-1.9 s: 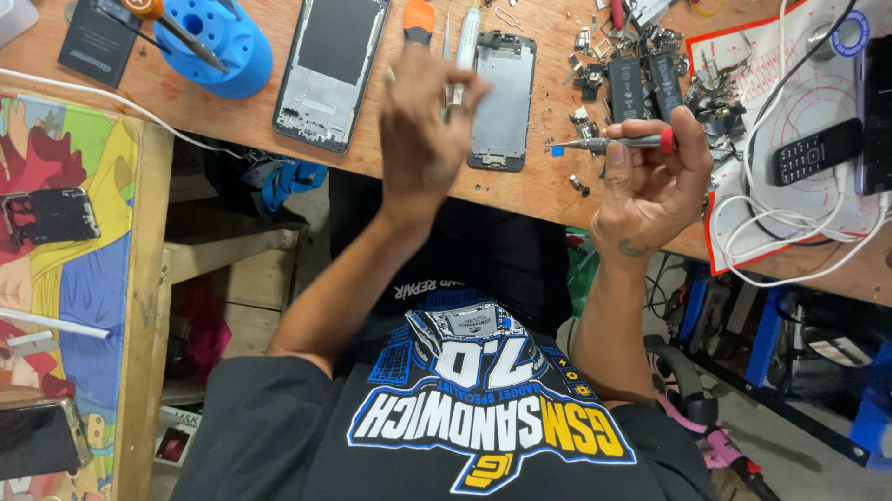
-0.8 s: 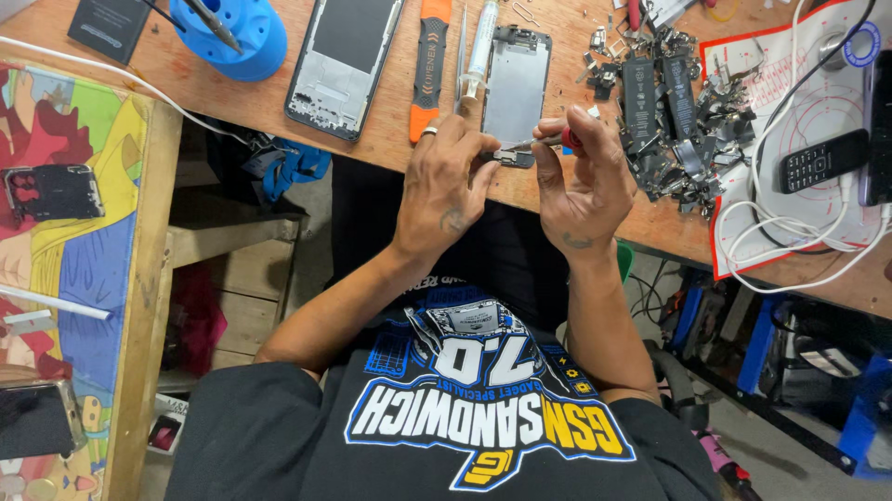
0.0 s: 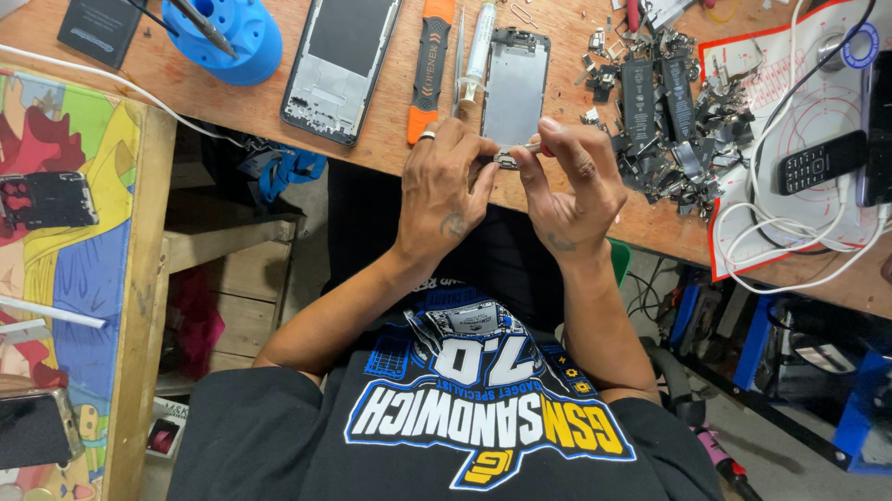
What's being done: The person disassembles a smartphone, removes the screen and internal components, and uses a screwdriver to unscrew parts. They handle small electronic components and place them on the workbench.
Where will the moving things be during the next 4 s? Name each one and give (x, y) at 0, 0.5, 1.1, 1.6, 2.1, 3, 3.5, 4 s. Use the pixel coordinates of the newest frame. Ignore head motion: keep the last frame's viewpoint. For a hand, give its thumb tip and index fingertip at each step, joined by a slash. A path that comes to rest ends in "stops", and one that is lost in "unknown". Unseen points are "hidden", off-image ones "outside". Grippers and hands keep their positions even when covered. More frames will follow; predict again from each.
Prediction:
red-capped precision screwdriver: (530, 146) (519, 144) (520, 148) (538, 134) (548, 131) (609, 142) (620, 136) (621, 137)
right hand: (515, 150)/(546, 124) (517, 152)/(532, 125) (514, 151)/(540, 117) (531, 144)/(562, 101) (541, 136)/(586, 92) (600, 146)/(667, 109) (613, 141)/(680, 107) (621, 135)/(687, 96)

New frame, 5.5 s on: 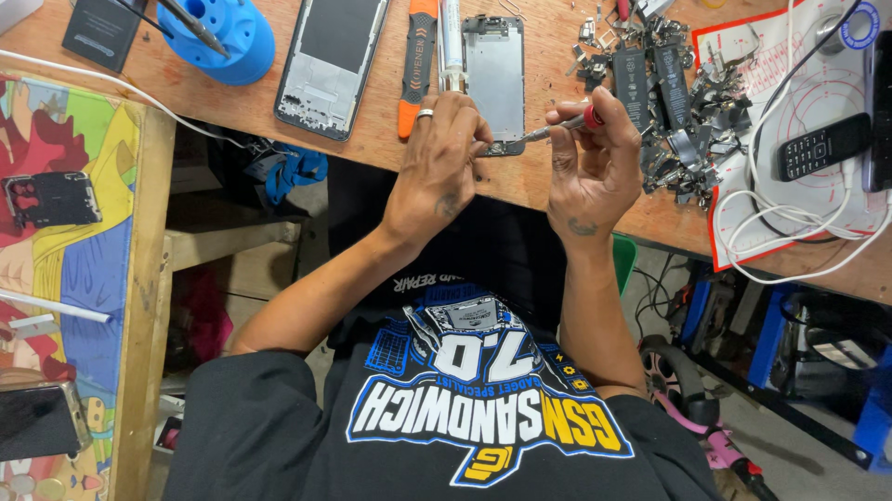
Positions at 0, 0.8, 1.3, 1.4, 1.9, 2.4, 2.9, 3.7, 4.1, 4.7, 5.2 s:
red-capped precision screwdriver: (560, 127) (550, 132) (556, 134) (556, 133) (544, 126) (543, 128) (542, 129) (546, 117) (546, 112) (599, 117) (533, 162)
small metal bracket: (485, 146) hidden hidden hidden hidden hidden hidden hidden hidden hidden (434, 113)
left hand: (474, 144)/(483, 137) (429, 121)/(430, 114) (477, 149)/(480, 133) (477, 148)/(478, 133) (475, 139)/(471, 135) (471, 142)/(471, 133) (477, 144)/(471, 137) (475, 144)/(468, 137) (474, 138)/(468, 137) (457, 132)/(464, 114) (470, 170)/(458, 116)
right hand: (551, 131)/(599, 93) (540, 139)/(589, 101) (548, 138)/(603, 98) (548, 137)/(604, 96) (536, 132)/(583, 95) (536, 134)/(585, 97) (539, 132)/(588, 95) (546, 111)/(596, 72) (550, 101)/(594, 61) (592, 110)/(622, 61) (500, 157)/(518, 127)

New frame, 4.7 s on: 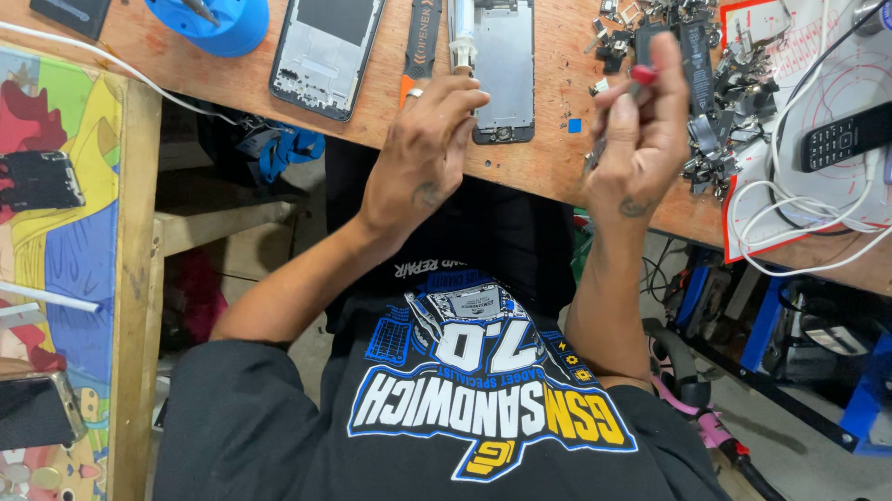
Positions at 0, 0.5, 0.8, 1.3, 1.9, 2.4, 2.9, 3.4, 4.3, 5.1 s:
red-capped precision screwdriver: (624, 106) (551, 153) (579, 151) (607, 171) (625, 199) (622, 198) (621, 200) (616, 200) (706, 281) (668, 385)
phone screen with silver backplate: (503, 67) (506, 73) (518, 76) (537, 71) (563, 82) (558, 84) (560, 85) (555, 82) (668, 189) (648, 316)
left hand: (472, 119)/(480, 99) (484, 161)/(473, 101) (481, 160)/(474, 101) (502, 162)/(488, 99) (536, 172)/(526, 108) (533, 167)/(528, 110) (536, 165)/(529, 114) (544, 147)/(536, 118) (632, 248)/(631, 219) (624, 325)/(624, 312)
right hand: (617, 97)/(654, 45) (515, 146)/(535, 114) (524, 141)/(546, 120) (565, 130)/(585, 109) (587, 154)/(615, 129) (578, 162)/(610, 135) (577, 164)/(610, 134) (576, 163)/(607, 129) (646, 260)/(653, 244) (634, 351)/(632, 341)

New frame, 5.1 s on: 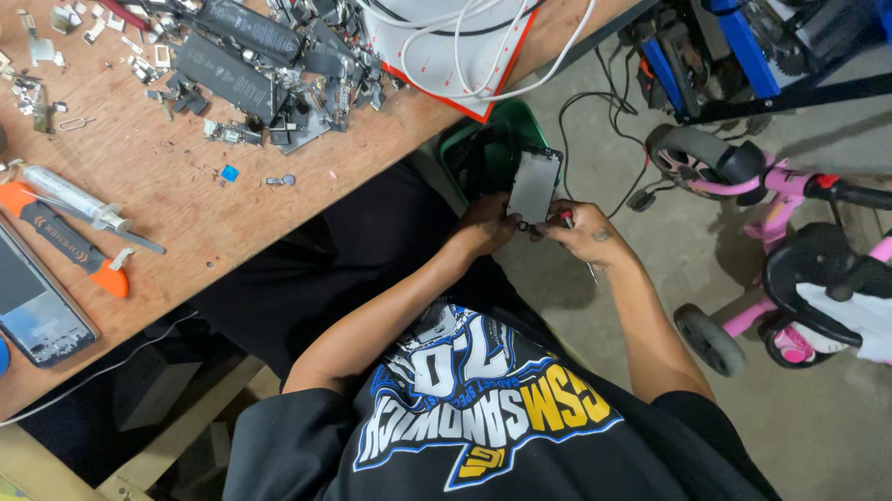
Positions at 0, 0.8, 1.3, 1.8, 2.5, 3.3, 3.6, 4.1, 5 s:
red-capped precision screwdriver: (578, 242) (377, 209) outside outside outside outside stops
black phone battery: (226, 74) (226, 74) (226, 74) (226, 74) (226, 74) (226, 74) (220, 61) (237, 28) (244, 25)
left hand: (519, 215)/(515, 202) (381, 231)/(373, 213) outside outside outside outside (115, 212)/(79, 209) (123, 144)/(103, 119) (122, 122)/(124, 101)
right hand: (543, 231)/(540, 222) (381, 192)/(387, 164) (97, 276)/(50, 191) (196, 261)/(170, 221) (194, 296)/(171, 269) (198, 136)/(183, 106) (186, 116)/(184, 71) (185, 45)/(190, 36) (181, 46)/(198, 31)

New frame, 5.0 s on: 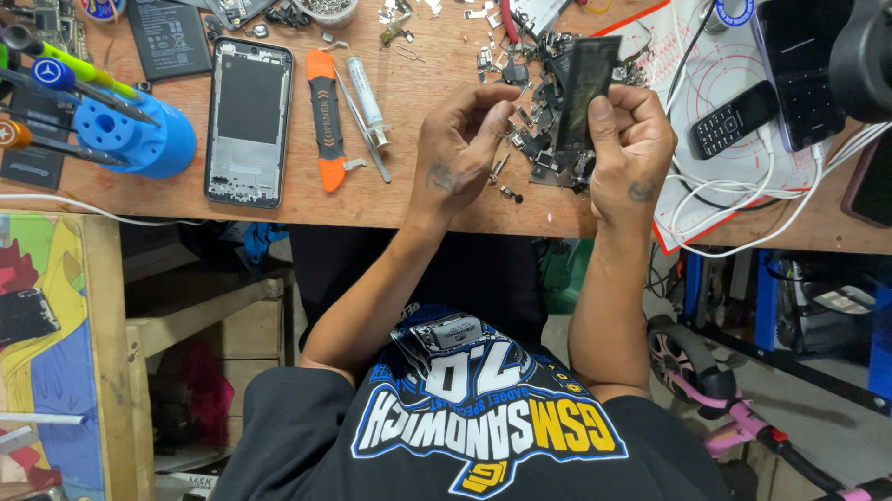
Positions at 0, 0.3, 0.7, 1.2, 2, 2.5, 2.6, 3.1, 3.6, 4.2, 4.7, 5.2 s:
black phone battery: (585, 93) (516, 109) (473, 106) (487, 105) (520, 157) (593, 260) (598, 270) hidden hidden hidden hidden hidden
black phone battery: (567, 96) (567, 96) (575, 87) (595, 83) (542, 150) (616, 258) (620, 270) hidden hidden hidden hidden hidden
black L-shaped flex cable: hidden hidden hidden hidden hidden hidden hidden hidden hidden (625, 154) (635, 123) (537, 157)
left hand: (509, 109)/(517, 96) (512, 111)/(510, 121) (483, 121)/(476, 110) (494, 113)/(491, 96) (535, 175)/(535, 157) (599, 279)/(587, 261) (607, 291)/(593, 270) (621, 301)/(611, 281) (529, 209)/(531, 199) (483, 171)/(484, 165) (515, 174)/(517, 159) (485, 184)/(490, 183)
right hand: (593, 97)/(599, 92) (572, 106)/(570, 106) (569, 106)/(591, 83) (610, 82)/(611, 82) (540, 184)/(548, 177) (588, 289)/(597, 271) (604, 300)/(610, 281) (624, 312)/(635, 292) (621, 186)/(636, 169) (620, 151)/(635, 146) (639, 130)/(654, 111) (531, 171)/(552, 136)

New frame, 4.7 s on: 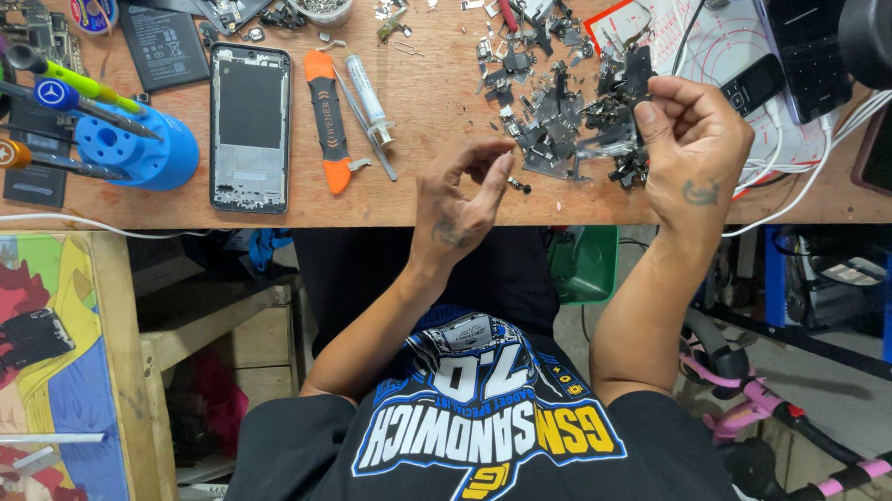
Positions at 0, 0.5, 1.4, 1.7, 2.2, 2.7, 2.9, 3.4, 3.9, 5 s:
black L-shaped flex cable: (631, 97) (528, 139) (411, 171) (398, 167) (391, 158) stops
flex cable with silver connector: hidden hidden hidden hidden (547, 146) (503, 162) (500, 175) (483, 182) (477, 182) (476, 184)
left hand: (509, 158)/(510, 142) (478, 169)/(483, 168) (372, 175)/(349, 138) (386, 184)/(374, 155) (382, 184)/(372, 154) (503, 176)/(481, 127) (493, 171)/(495, 154) (470, 176)/(473, 164) (463, 172)/(467, 162) (458, 166)/(461, 166)
right hand: (635, 105)/(651, 84) (525, 154)/(545, 115) (421, 176)/(433, 128) (429, 176)/(439, 130) (530, 139)/(548, 105) (532, 159)/(553, 130) (522, 165)/(530, 149) (509, 164)/(510, 140) (511, 163)/(499, 149) (508, 171)/(505, 149)

